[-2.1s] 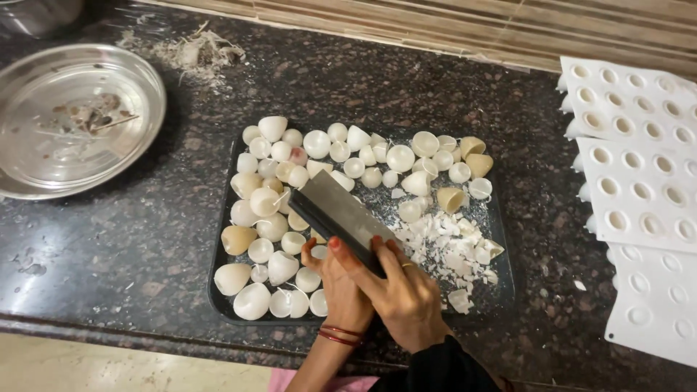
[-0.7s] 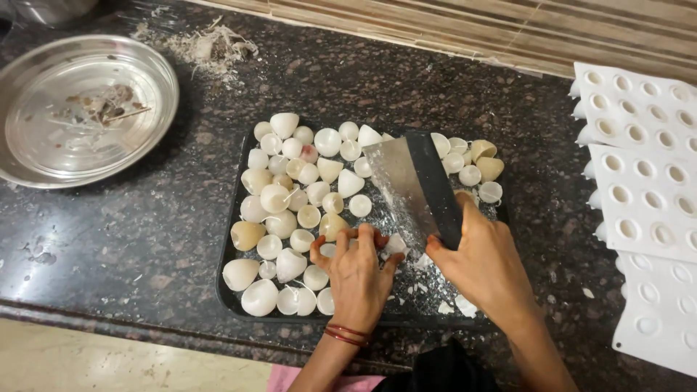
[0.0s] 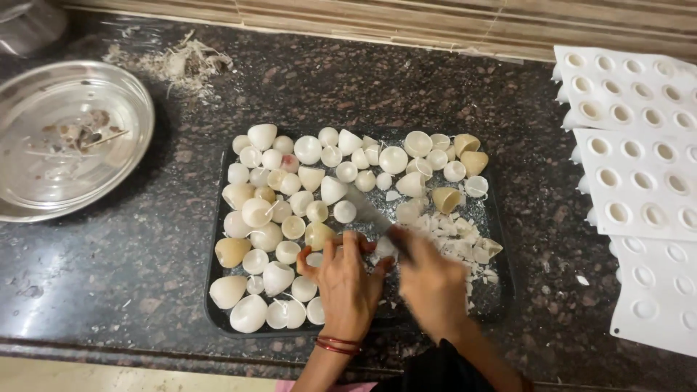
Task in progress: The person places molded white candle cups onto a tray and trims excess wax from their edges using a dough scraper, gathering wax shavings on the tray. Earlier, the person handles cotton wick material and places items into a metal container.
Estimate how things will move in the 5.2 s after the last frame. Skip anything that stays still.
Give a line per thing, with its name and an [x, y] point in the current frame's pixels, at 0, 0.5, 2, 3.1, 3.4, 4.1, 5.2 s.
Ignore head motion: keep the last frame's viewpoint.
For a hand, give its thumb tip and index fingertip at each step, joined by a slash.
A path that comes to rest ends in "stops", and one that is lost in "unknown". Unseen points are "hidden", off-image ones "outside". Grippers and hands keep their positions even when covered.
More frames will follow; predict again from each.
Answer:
steel dough scraper with black handle: [376, 218] [507, 169] [405, 205] [360, 215] [510, 185] [360, 228] [346, 229]
left hand: [382, 266]/[367, 253] [389, 258]/[368, 239] [389, 261]/[365, 243] [378, 261]/[363, 253] [388, 261]/[364, 240] [379, 265]/[365, 242] [370, 262]/[355, 246]
right hand: [400, 246]/[406, 229] [460, 220]/[553, 190] [411, 239]/[436, 203] [394, 258]/[389, 230] [483, 214]/[576, 184] [386, 260]/[384, 240] [378, 258]/[376, 236]

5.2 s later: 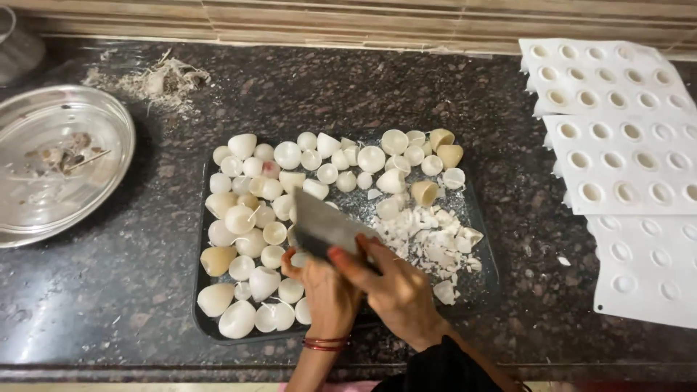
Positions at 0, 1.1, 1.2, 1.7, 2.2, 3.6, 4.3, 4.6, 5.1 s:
steel dough scraper with black handle: [332, 229] [421, 178] [383, 203] [334, 220] [487, 140] [369, 190] [372, 199] [341, 219] [471, 187]
left hand: [361, 260]/[346, 246] [381, 254]/[354, 228] [381, 254]/[356, 231] [370, 258]/[359, 236] [379, 254]/[357, 237] [378, 257]/[355, 240] [377, 257]/[354, 240] [366, 257]/[352, 238] [380, 262]/[370, 237]
right hand: [365, 254]/[359, 232] [416, 221]/[468, 178] [398, 235]/[433, 192] [359, 257]/[342, 231] [466, 183]/[553, 127] [396, 219]/[400, 156] [387, 234]/[388, 176] [371, 252]/[345, 232] [461, 223]/[523, 156]

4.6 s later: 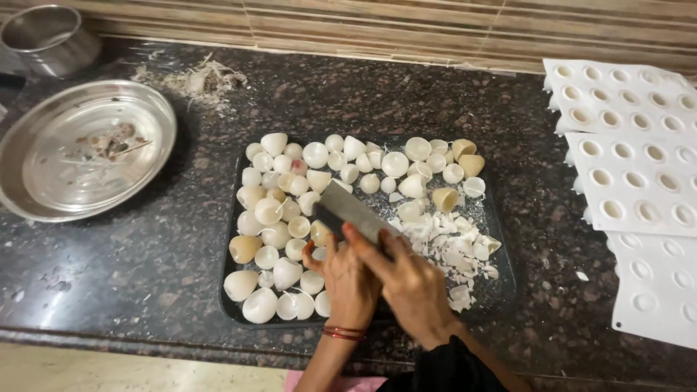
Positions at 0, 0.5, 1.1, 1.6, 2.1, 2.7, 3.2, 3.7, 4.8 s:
steel dough scraper with black handle: [351, 216] [478, 187] [426, 200] [405, 206] [375, 223] [351, 220] [449, 190] [384, 208] [510, 170]
broken white wax cup piece: [385, 244] [387, 249] [387, 256] [384, 255] [380, 260] [385, 257] [388, 255] [383, 255] [390, 256]
left hand: [372, 255]/[360, 235] [387, 260]/[377, 235] [390, 267]/[374, 247] [385, 268]/[373, 252] [381, 267]/[374, 253] [373, 268]/[369, 254] [382, 267]/[372, 254] stops
right hand: [379, 249]/[356, 228] [468, 223]/[530, 158] [428, 235]/[466, 167] [412, 244]/[439, 179] [397, 256]/[406, 203] [391, 268]/[370, 221] [450, 223]/[493, 159] [398, 244]/[409, 194] [472, 212]/[557, 169]

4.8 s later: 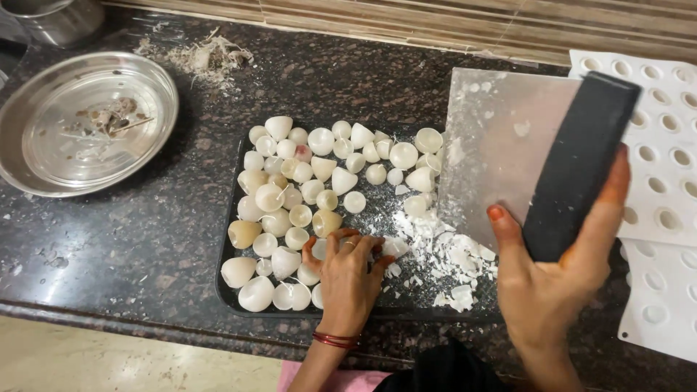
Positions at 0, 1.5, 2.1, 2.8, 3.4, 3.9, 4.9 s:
steel dough scraper with black handle: [534, 163] [475, 173] [379, 180] [466, 190] [448, 199] [444, 171] [389, 191]
broken white wax cup piece: [394, 247] [387, 246] [391, 248] [395, 248] [391, 236] [385, 239] [380, 238]
left hand: [389, 260]/[380, 244] [385, 255]/[376, 242] [390, 259]/[387, 238] [383, 256]/[381, 234] [385, 249]/[380, 226] [382, 249]/[375, 230] [381, 248]/[371, 232]
right hand: [487, 208]/[588, 165] [449, 219]/[499, 172] [393, 214]/[400, 154] [461, 225]/[524, 168] [448, 232]/[505, 173] [434, 213]/[484, 146] [399, 229]/[415, 167]

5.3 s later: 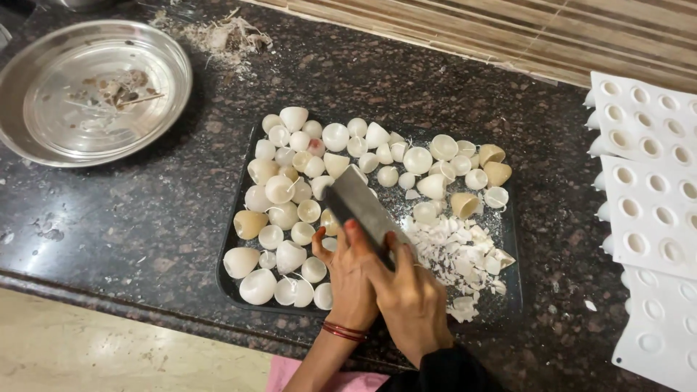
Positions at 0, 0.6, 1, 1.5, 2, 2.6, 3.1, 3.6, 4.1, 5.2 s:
steel dough scraper with black handle: [362, 216] [531, 168] [432, 189] [543, 160] [400, 179] [468, 180] [418, 185] [378, 172] [451, 190] [474, 190]
broken white wax cup piece: [399, 243] [401, 241] [401, 237] [408, 237] [411, 236] [415, 235] [414, 235] [410, 237] [406, 239] [412, 245]
left hand: [383, 254]/[378, 233] [393, 254]/[387, 237] [394, 251]/[387, 236] [393, 252]/[388, 233] [392, 249]/[391, 234] [397, 248]/[390, 233] [399, 247]/[394, 232] [391, 247]/[389, 229] [391, 250]/[393, 230] [403, 257]/[394, 225]
right hand: [391, 255]/[367, 220] [508, 204]/[612, 155] [431, 223]/[477, 166] [503, 202]/[606, 155] [407, 236]/[428, 189] [455, 209]/[509, 162] [426, 216]/[459, 161] [403, 231]/[403, 186] [445, 226]/[483, 175] [468, 230]/[532, 166]

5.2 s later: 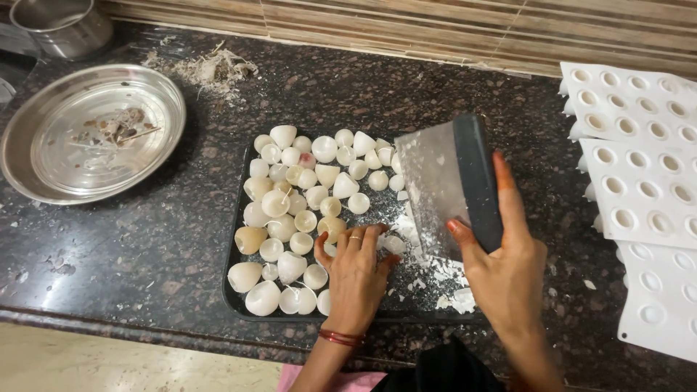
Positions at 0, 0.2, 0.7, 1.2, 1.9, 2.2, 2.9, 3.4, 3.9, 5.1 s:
steel dough scraper with black handle: [449, 187] [442, 182] [386, 208] [403, 213] [401, 229] [415, 211] [490, 232] [494, 227] [494, 202] [502, 213]
left hand: [394, 258]/[382, 228] [384, 252]/[377, 228] [344, 248]/[348, 234] [380, 247]/[377, 231] [375, 259]/[372, 242] [392, 264]/[388, 246] [462, 268]/[418, 256] [442, 257]/[421, 252] [430, 254]/[416, 240] [388, 255]/[383, 239]
right hand: [448, 225]/[497, 159] [444, 223]/[493, 154] [401, 238]/[416, 179] [418, 249]/[426, 193] [436, 259]/[445, 201] [429, 249]/[441, 183] [500, 276]/[558, 214] [501, 264]/[561, 201] [503, 238]/[556, 171] [505, 247]/[556, 178]

